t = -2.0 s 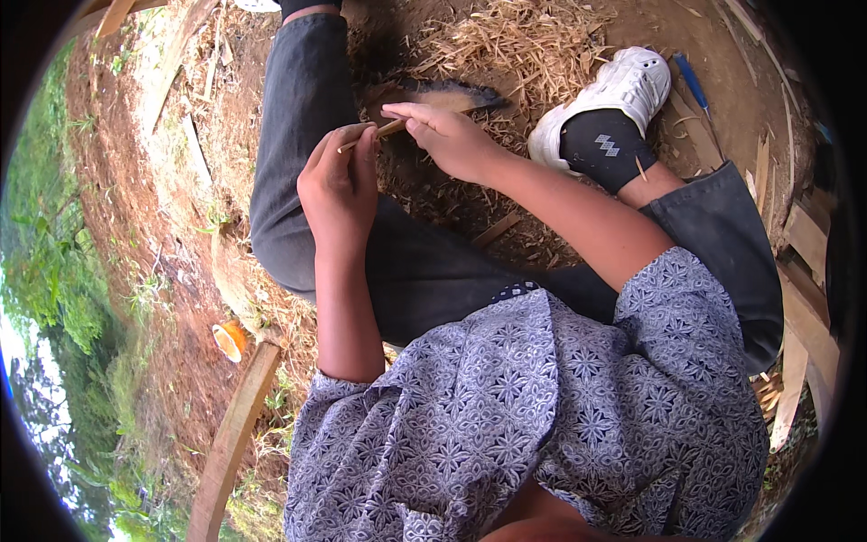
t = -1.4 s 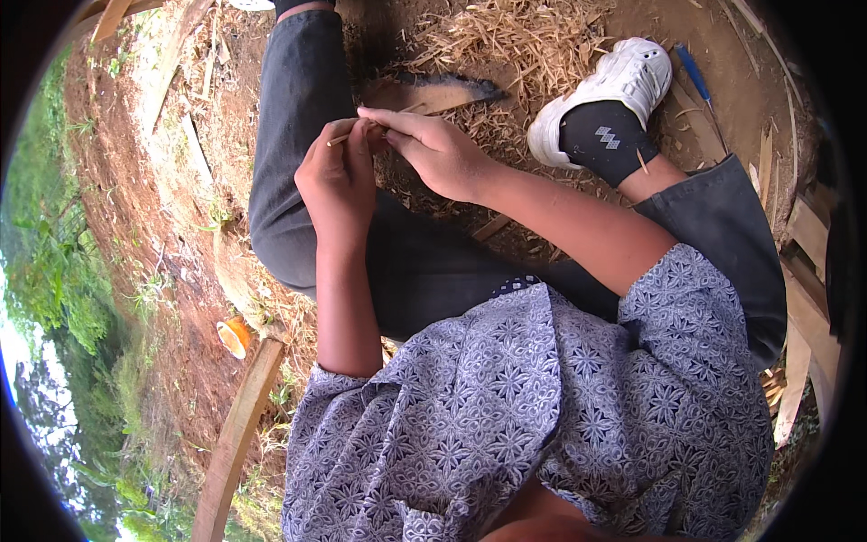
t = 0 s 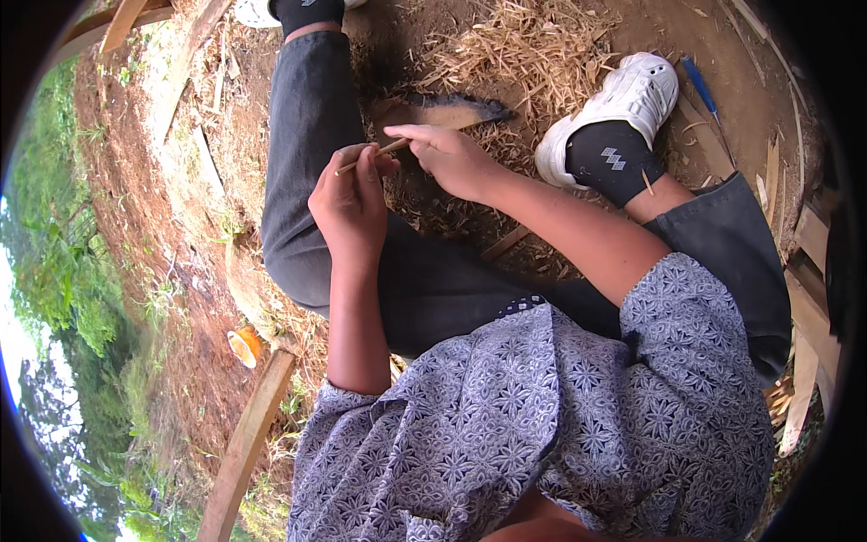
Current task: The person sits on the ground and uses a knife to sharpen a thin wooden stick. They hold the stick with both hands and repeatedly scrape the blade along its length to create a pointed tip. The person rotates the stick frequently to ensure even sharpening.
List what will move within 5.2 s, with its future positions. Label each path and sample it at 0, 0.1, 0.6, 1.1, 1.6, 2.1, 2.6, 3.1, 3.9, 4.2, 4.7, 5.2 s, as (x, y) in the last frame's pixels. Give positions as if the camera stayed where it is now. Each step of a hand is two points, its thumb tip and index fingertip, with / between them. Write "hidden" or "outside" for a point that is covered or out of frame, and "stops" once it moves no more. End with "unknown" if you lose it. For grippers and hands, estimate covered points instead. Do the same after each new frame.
thin wooden stick: (387, 148) (383, 156) (391, 151) (391, 151) (389, 151) (393, 148) (392, 149) (368, 175) (441, 225) (421, 232) (390, 159) (396, 166)
small knife blade: hidden hidden hidden hidden hidden hidden hidden (423, 123) (476, 195) (482, 181) (529, 136) (477, 130)
left hand: (364, 153)/(372, 152) (365, 154)/(373, 153) (366, 150)/(374, 149) (369, 151)/(371, 162) (368, 148)/(369, 167) (365, 149)/(368, 165) (369, 144)/(368, 166) (322, 150)/(341, 163) (471, 249)/(458, 241) (432, 218)/(426, 209) (374, 150)/(383, 147) (365, 168)/(383, 156)
right hand: (408, 147)/(384, 132) (414, 146)/(390, 134) (419, 142)/(399, 129) (410, 152)/(385, 126) (423, 145)/(402, 125) (423, 145)/(404, 129) (420, 149)/(400, 128) (418, 141)/(410, 105) (465, 228)/(456, 162) (495, 213)/(485, 166) (532, 144)/(522, 137) (477, 139)/(474, 134)

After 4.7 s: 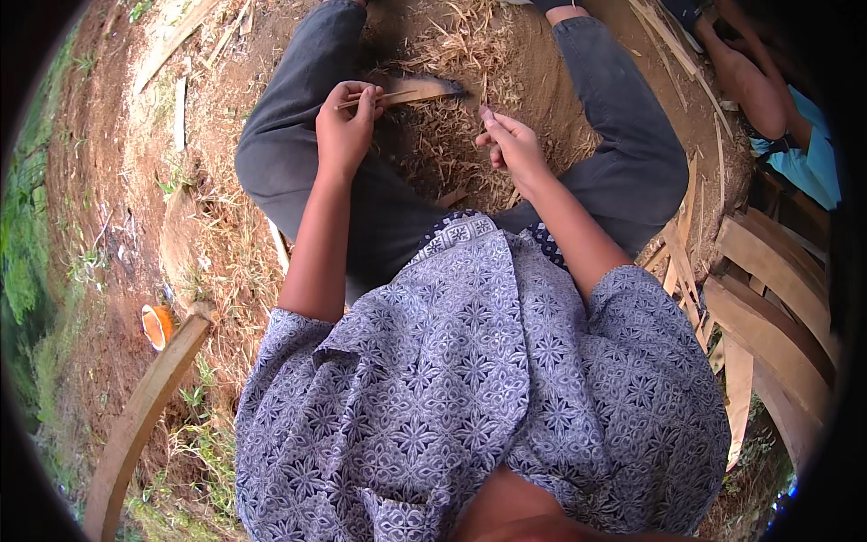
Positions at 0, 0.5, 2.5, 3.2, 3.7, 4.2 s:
thin wooden stick: (378, 98) (386, 97) (389, 112) stops
small knife blade: (486, 112) (445, 104) (429, 95) hidden hidden hidden
left hand: (370, 85)/(375, 88) (365, 86)/(375, 92) (388, 109)/(376, 136) (386, 109)/(382, 137) stops
right hand: (489, 115)/(479, 116) (445, 106)/(441, 109) (445, 96)/(433, 90) (404, 121)/(386, 102) (405, 122)/(388, 108) (411, 122)/(397, 103)

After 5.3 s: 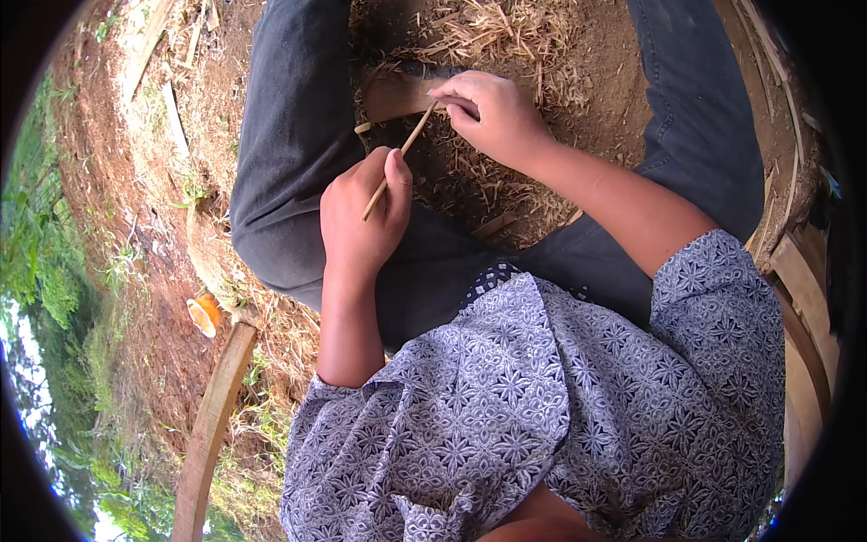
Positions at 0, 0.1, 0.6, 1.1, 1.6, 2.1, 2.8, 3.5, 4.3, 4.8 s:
thin wooden stick: (402, 154) (401, 152) (393, 152) (398, 146) (401, 147) (400, 155) (409, 162) (415, 166) stops
left hand: (401, 154)/(394, 181) (397, 155)/(393, 181) (383, 149)/(388, 183) (386, 147)/(394, 183) (396, 149)/(396, 175) (396, 148)/(401, 178) (411, 163)/(397, 181) (420, 170)/(401, 183) stops
right hand: (452, 104)/(438, 92) (450, 103)/(438, 90) (435, 118)/(426, 110) (426, 138)/(402, 121) (437, 139)/(407, 106) (442, 144)/(414, 109) (452, 125)/(424, 101) (456, 127)/(425, 104) (448, 140)/(419, 116) (442, 153)/(409, 125)

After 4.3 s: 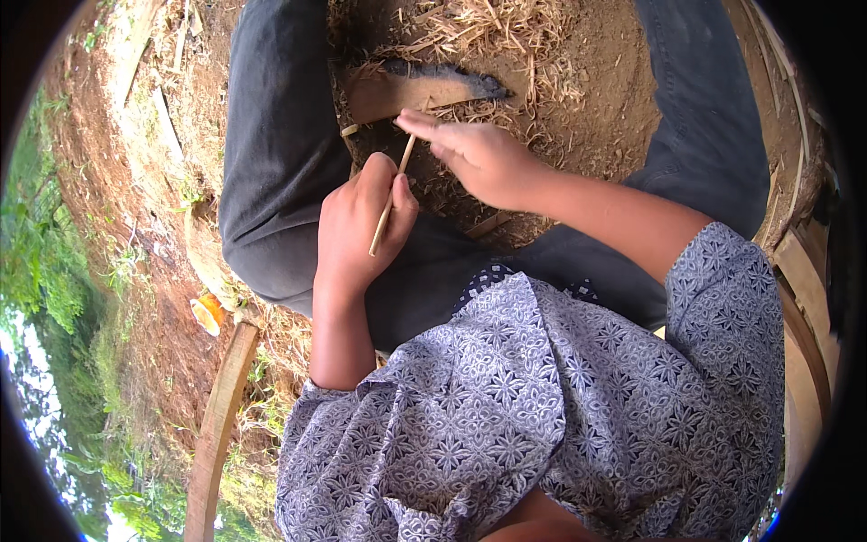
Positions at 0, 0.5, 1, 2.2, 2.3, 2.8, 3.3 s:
thin wooden stick: (400, 176) (398, 177) (398, 175) (383, 160) (384, 165) stops
left hand: (406, 180)/(387, 189) (404, 181)/(387, 186) (404, 183)/(388, 184) (386, 165)/(388, 172) (387, 166)/(386, 174) (395, 171)/(388, 181) (394, 174)/(389, 181)
right hand: (439, 142)/(407, 118) (432, 157)/(396, 129) (433, 159)/(394, 134) (440, 123)/(411, 98) (415, 169)/(375, 141) (421, 167)/(383, 136) (428, 163)/(388, 135)

